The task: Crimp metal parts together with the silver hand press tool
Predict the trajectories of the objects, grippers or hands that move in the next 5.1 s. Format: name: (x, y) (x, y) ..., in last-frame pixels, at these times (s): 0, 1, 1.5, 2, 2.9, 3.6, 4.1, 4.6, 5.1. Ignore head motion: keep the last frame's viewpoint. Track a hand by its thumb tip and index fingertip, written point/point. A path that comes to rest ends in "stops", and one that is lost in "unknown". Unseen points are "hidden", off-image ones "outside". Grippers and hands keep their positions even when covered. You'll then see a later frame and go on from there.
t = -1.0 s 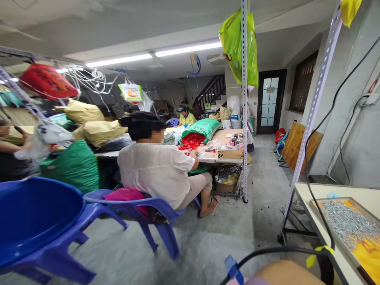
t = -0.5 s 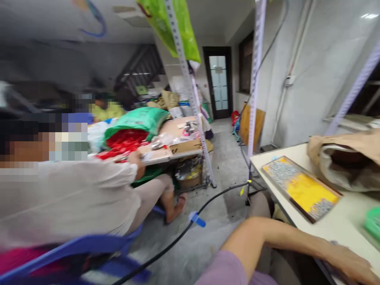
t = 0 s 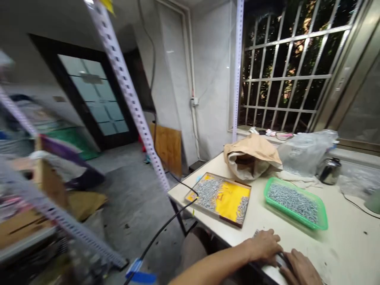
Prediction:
silver hand press tool: (281, 260) (276, 256) (272, 253) (272, 253) (266, 252) (268, 252) (273, 247) (274, 246) (274, 244)
left hand: (279, 265)/(279, 253) (269, 251)/(274, 256) (270, 249)/(271, 259) (270, 249)/(271, 259) (260, 236)/(260, 230) (257, 255)/(253, 253) (261, 245)/(258, 251) (268, 181)/(267, 183) (221, 191)/(220, 194)
right hand: (282, 267)/(282, 254) (275, 263)/(284, 262) (277, 265)/(282, 266) (281, 267)/(280, 267) (280, 266)/(281, 248) (284, 261)/(278, 256) (290, 262)/(283, 253) (292, 266)/(285, 249) (289, 262)/(283, 248)

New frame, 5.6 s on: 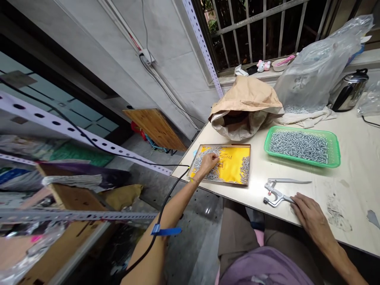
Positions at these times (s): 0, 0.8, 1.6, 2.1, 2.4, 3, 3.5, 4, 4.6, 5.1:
silver hand press tool: (280, 196) (277, 194) (277, 199) (278, 198) (279, 199) (281, 200) (282, 201) (289, 202) (292, 202) (281, 199)
small silver metal pin: (218, 158) (267, 193) (268, 201) (270, 203) (270, 203) (271, 204) (270, 205) hidden hidden hidden
left hand: (216, 158)/(218, 160) (268, 193)/(265, 198) (274, 204)/(264, 207) (270, 206)/(268, 209) (271, 207)/(269, 210) (274, 207)/(269, 210) (276, 207)/(268, 209) (286, 208)/(290, 192) (292, 205)/(290, 201) (302, 223)/(304, 206)
right hand: (294, 206)/(289, 197) (294, 198)/(292, 201) (290, 199)/(291, 200) (288, 178)/(285, 181) (288, 181)/(288, 181) (287, 204)/(288, 182) (292, 210)/(293, 194) (293, 210)/(290, 187) (296, 206)/(296, 206) (299, 190)/(297, 184)

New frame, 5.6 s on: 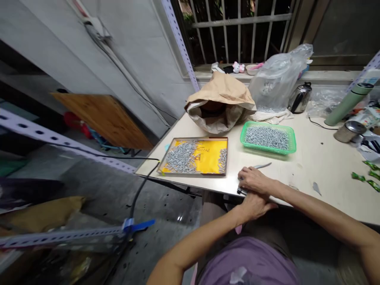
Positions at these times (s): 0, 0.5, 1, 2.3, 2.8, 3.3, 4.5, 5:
left hand: (277, 207)/(274, 188) (244, 178)/(245, 176) (197, 153)/(199, 155) (243, 187)/(239, 192) (242, 188)/(238, 193) (249, 188)/(248, 182) (270, 202)/(271, 188) (275, 206)/(271, 190)
right hand: (240, 181)/(238, 174) (255, 132)/(252, 131) (261, 179)/(257, 175) (267, 187)/(263, 188) (261, 190)/(257, 167) (261, 187)/(262, 177) (265, 173)/(264, 172) (240, 185)/(241, 186)

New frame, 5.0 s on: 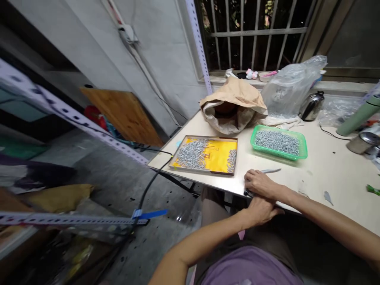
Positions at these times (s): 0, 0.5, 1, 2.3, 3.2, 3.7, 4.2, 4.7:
silver hand press tool: (259, 191) (258, 185) (257, 185) (257, 186) (256, 185) (260, 184) (270, 187) (272, 177)
left hand: (282, 211)/(278, 194) (242, 169)/(244, 168) (207, 155)/(208, 157) (248, 188)/(243, 192) (250, 190)/(246, 192) (255, 188)/(255, 184) (264, 193)/(268, 182) (270, 178)/(270, 175)
right hand: (247, 186)/(248, 187) (275, 132)/(273, 132) (269, 186)/(265, 188) (268, 190)/(268, 193) (264, 193)/(263, 173) (264, 190)/(265, 180) (271, 198)/(272, 186) (277, 176)/(277, 178)

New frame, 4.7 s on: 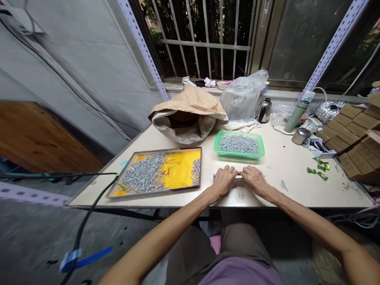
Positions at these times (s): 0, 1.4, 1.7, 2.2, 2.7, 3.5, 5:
silver hand press tool: (237, 179) (220, 188) (220, 188) (225, 186) (223, 188) (227, 190) (226, 190)
small silver metal pin: hidden hidden hidden hidden (203, 189) (217, 196) (217, 197)
left hand: (236, 181)/(236, 177) (162, 180)/(165, 182) (163, 178)/(161, 179) (160, 180)/(161, 184) (203, 189)/(203, 187) (220, 195)/(214, 201) (224, 198)/(214, 202)
right hand: (242, 177)/(242, 179) (216, 163)/(216, 160) (237, 141)/(235, 138) (232, 192)/(232, 191) (232, 189)/(233, 192) (235, 190)/(236, 193) (235, 195)/(231, 173)

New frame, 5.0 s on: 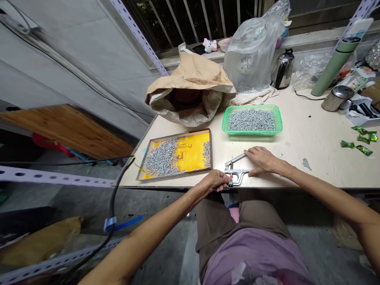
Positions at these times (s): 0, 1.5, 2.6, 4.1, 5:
silver hand press tool: (239, 171) (248, 165) (236, 173) stops
left hand: (237, 179)/(227, 183) (250, 167)/(248, 165) (268, 188)/(262, 170) (269, 190)/(266, 169) (267, 189)/(266, 172)
right hand: (248, 175)/(243, 153) (255, 166)/(255, 165) (231, 170)/(231, 171) (183, 166)/(185, 168) (190, 157)/(189, 159)

